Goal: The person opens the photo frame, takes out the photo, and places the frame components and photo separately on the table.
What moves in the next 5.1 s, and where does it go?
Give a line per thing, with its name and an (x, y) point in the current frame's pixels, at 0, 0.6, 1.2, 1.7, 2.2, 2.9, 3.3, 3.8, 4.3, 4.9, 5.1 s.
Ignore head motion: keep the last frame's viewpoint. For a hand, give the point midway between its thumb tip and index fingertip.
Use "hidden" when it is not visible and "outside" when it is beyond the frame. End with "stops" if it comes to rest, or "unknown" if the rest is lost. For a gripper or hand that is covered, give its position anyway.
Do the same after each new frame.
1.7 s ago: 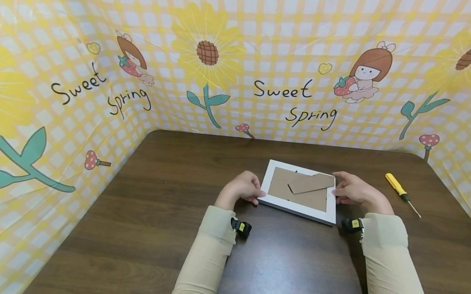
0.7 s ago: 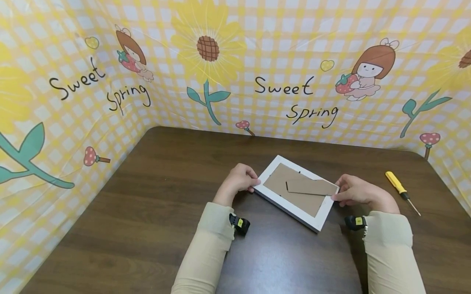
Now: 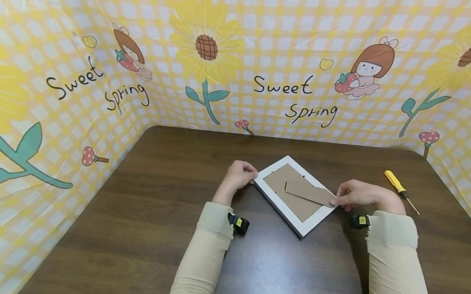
left hand: (249, 173) (253, 184) (252, 182) (252, 178) (254, 176) (256, 174) (252, 174) stops
right hand: (325, 201) (318, 176) (313, 185) (311, 188) (309, 193) (309, 200) (307, 184) (298, 191) stops

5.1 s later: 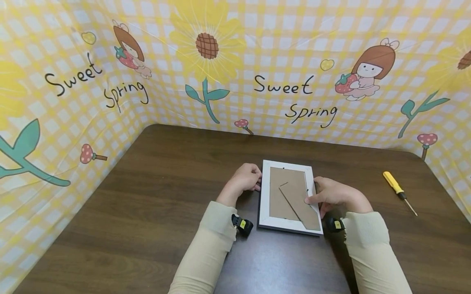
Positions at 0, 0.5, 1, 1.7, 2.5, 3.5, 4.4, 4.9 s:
photo frame: (289, 195) (290, 194) (289, 193) (288, 192) (289, 191) (294, 190) (301, 190) (303, 190)
left hand: (252, 176) (253, 173) (252, 168) (255, 164) (261, 161) (268, 158) (281, 161) (283, 163)
right hand: (298, 194) (298, 192) (296, 191) (294, 190) (292, 186) (290, 168) stops

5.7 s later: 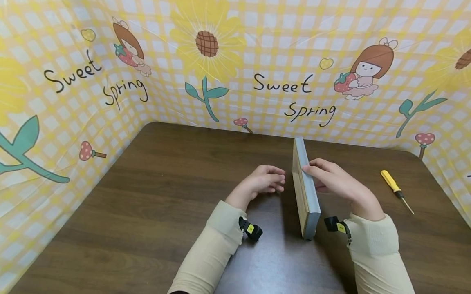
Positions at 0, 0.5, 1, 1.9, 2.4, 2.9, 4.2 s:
photo frame: (305, 188) (309, 188) (314, 188) (324, 190) (324, 189) (319, 187) (305, 185)
plant photo with cardboard backing: hidden (307, 189) (311, 189) (321, 191) (320, 190) (316, 188) (303, 186)
right hand: (295, 166) (299, 167) (307, 167) unknown

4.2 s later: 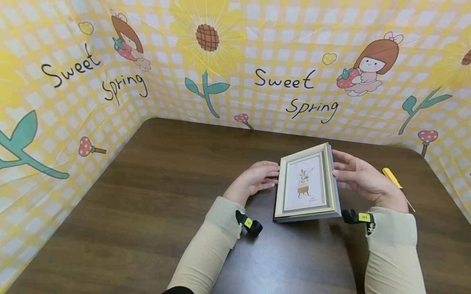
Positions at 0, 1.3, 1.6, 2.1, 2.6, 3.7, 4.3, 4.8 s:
photo frame: (306, 183) (300, 188) (298, 189) (295, 190) (293, 192) stops
plant photo with cardboard backing: (304, 184) (299, 187) (297, 188) (294, 190) (292, 192) stops
left hand: (271, 167) (266, 168) (266, 168) (265, 169) (263, 169) (258, 181) stops
right hand: (322, 161) (318, 169) (315, 171) (310, 175) (307, 175) (305, 188) stops

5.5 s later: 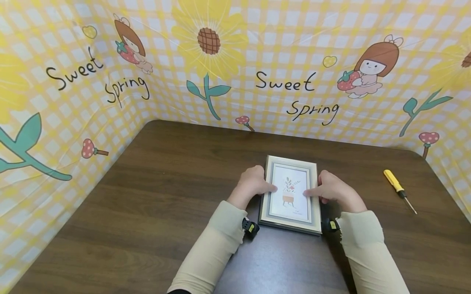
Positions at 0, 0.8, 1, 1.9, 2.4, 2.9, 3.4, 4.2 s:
photo frame: (291, 194) (290, 194) (290, 195) (293, 190) (295, 187) (302, 184) (309, 182) (327, 179)
left hand: (262, 184) (261, 182) (261, 182) (261, 177) (262, 174) (267, 172) (273, 172) (289, 170)
right hand: (300, 192) (300, 190) (299, 189) (304, 186) (309, 182) (317, 177) (325, 175) (343, 173)

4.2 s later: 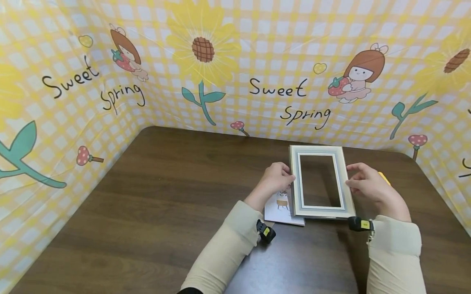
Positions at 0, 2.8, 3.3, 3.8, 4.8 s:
photo frame: (320, 181) (344, 196) stops
left hand: (283, 174) (309, 193) (312, 191) (306, 184) (262, 162)

